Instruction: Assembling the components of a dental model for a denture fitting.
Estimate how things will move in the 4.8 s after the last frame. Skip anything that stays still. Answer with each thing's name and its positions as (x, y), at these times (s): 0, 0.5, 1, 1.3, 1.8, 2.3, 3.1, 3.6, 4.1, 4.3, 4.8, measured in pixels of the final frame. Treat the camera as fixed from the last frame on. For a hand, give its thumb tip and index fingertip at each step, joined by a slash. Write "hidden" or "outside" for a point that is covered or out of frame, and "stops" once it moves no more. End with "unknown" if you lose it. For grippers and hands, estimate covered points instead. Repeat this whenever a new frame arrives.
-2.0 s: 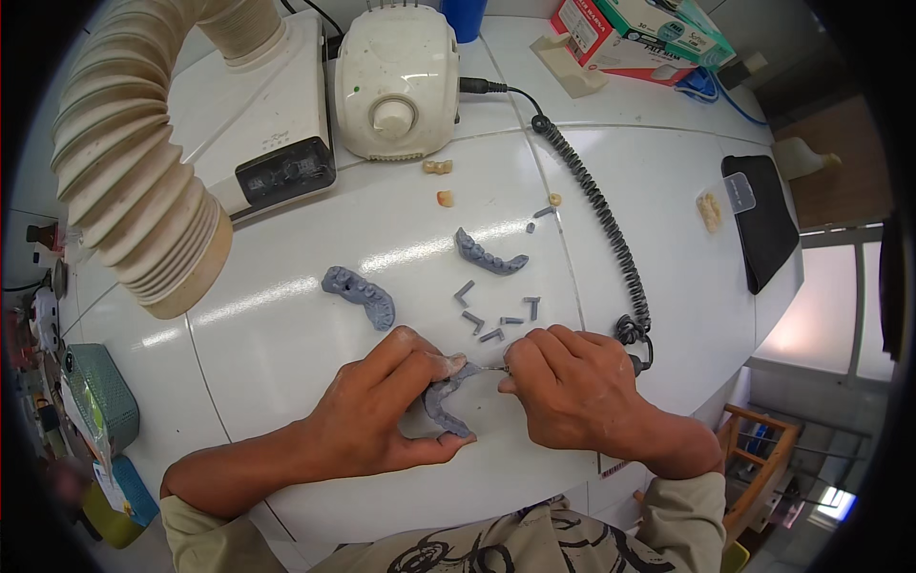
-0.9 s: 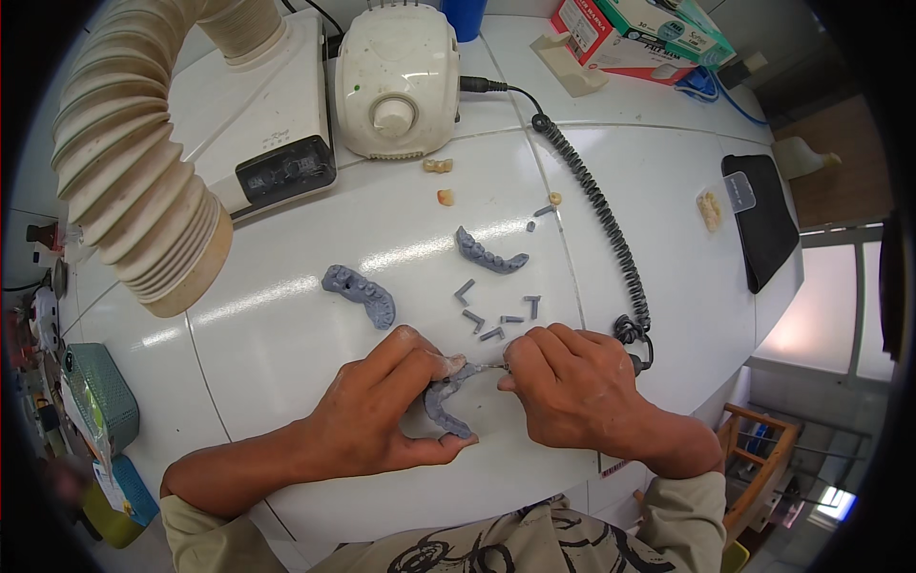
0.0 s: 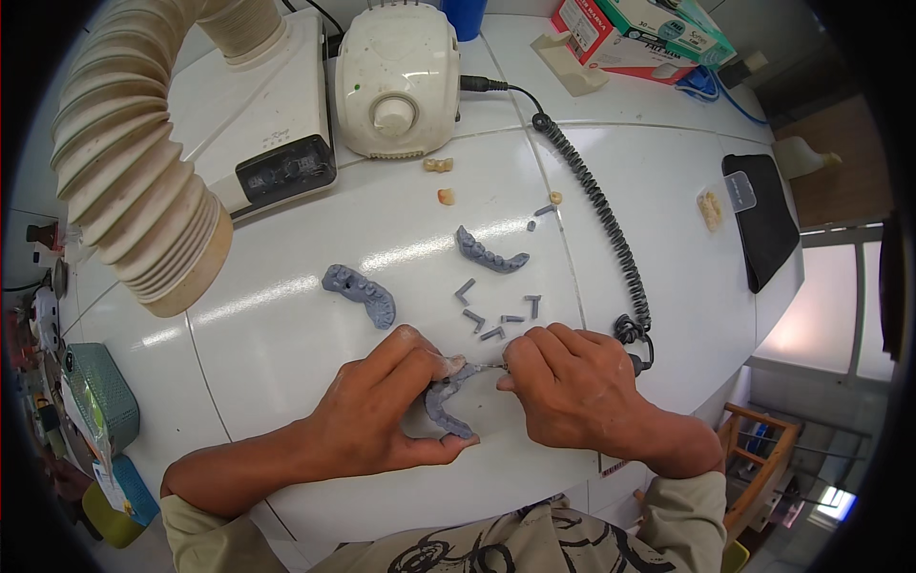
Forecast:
grey dental arch model: (438, 400) (444, 380) (450, 357) (443, 345) (427, 350) (451, 381) stops
rotary handpiece with coiled cord: (568, 365) (577, 357) (586, 329) (594, 325) (586, 337) (565, 362) stops
left hand: (459, 442)/(452, 367) (445, 416)/(454, 367) (434, 404)/(469, 323) (419, 380)/(466, 314) (453, 381)/(462, 327) (461, 400)/(475, 367) (461, 399)/(470, 366) (457, 394)/(469, 368) stops
right hand: (502, 373)/(527, 366) (514, 361)/(539, 354) (535, 335)/(555, 326) (535, 322)/(549, 308) (504, 346)/(545, 330) (476, 409)/(527, 368) (475, 404)/(530, 368) stops

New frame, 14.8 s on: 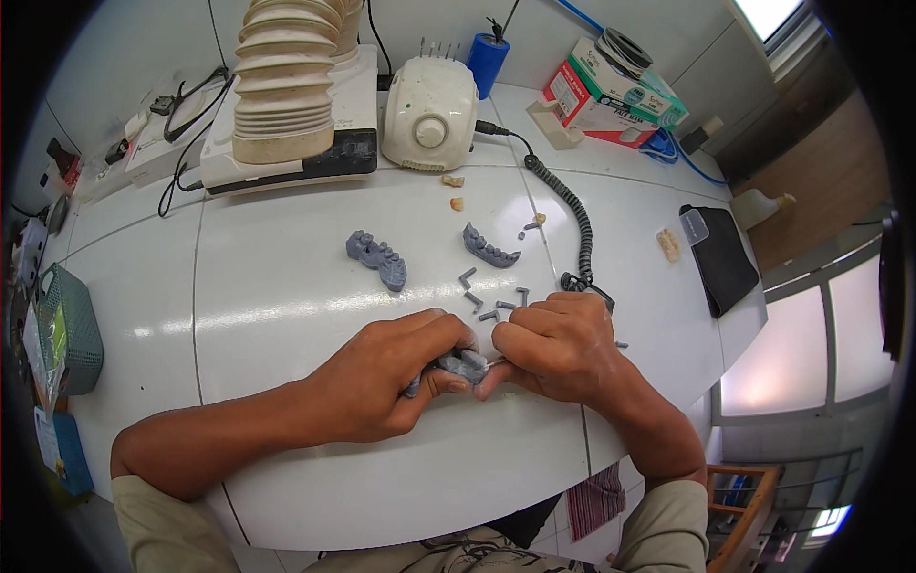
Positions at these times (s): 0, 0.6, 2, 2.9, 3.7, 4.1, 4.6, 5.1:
left hand: (448, 383)/(464, 351) (446, 378)/(456, 346) (451, 383)/(436, 350) (448, 387)/(438, 349) (456, 380)/(439, 346) (464, 388)/(438, 351) (458, 386)/(432, 356) (456, 384)/(429, 357)
right hand: (472, 389)/(524, 353) (470, 382)/(523, 348) (473, 363)/(524, 336) (470, 364)/(518, 339) (476, 368)/(524, 336) (477, 362)/(518, 333) (474, 364)/(512, 337) (473, 362)/(509, 335)

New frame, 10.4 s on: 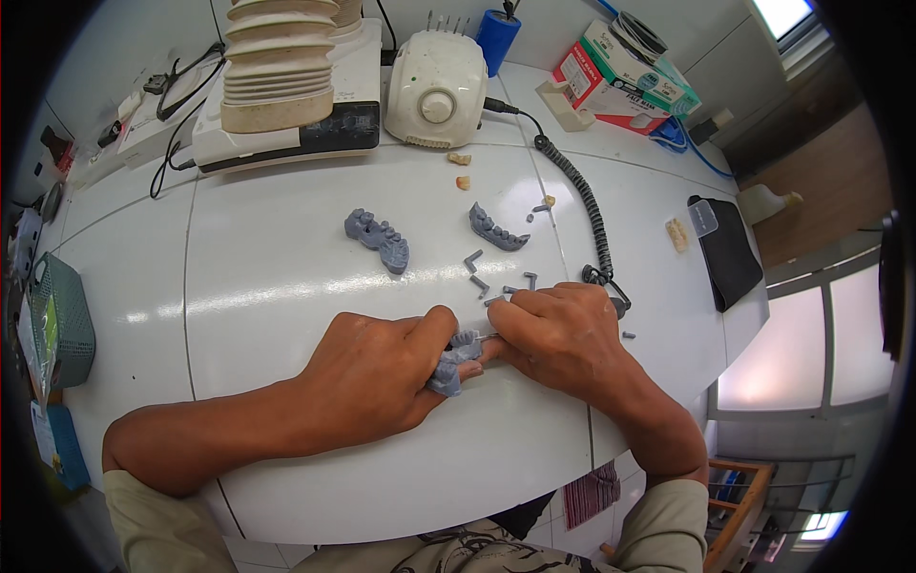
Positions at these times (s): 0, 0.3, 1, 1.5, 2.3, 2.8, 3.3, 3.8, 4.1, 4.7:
grey dental arch model: (452, 358) (451, 359) (451, 357) (450, 356) (452, 356) (451, 358) (449, 355) (434, 345) (446, 358) (451, 380)
rotary handpiece with coiled cord: (557, 321) (556, 320) (557, 321) (557, 322) (558, 319) (556, 320) (557, 321) (577, 331) (557, 335) (556, 344)
left hand: (462, 375)/(432, 348) (462, 373)/(432, 349) (460, 372)/(432, 345) (462, 370)/(434, 343) (463, 372)/(433, 345) (463, 374)/(433, 347) (462, 371)/(437, 338) (462, 388)/(459, 315) (456, 412)/(479, 334) (440, 387)/(476, 357)
right hand: (480, 350)/(514, 327) (480, 346)/(511, 320) (481, 352)/(513, 327) (480, 348)/(513, 325) (480, 344)/(511, 316) (480, 347)/(510, 318) (483, 349)/(512, 326) (484, 362)/(518, 321) (479, 369)/(506, 339) (489, 388)/(518, 361)

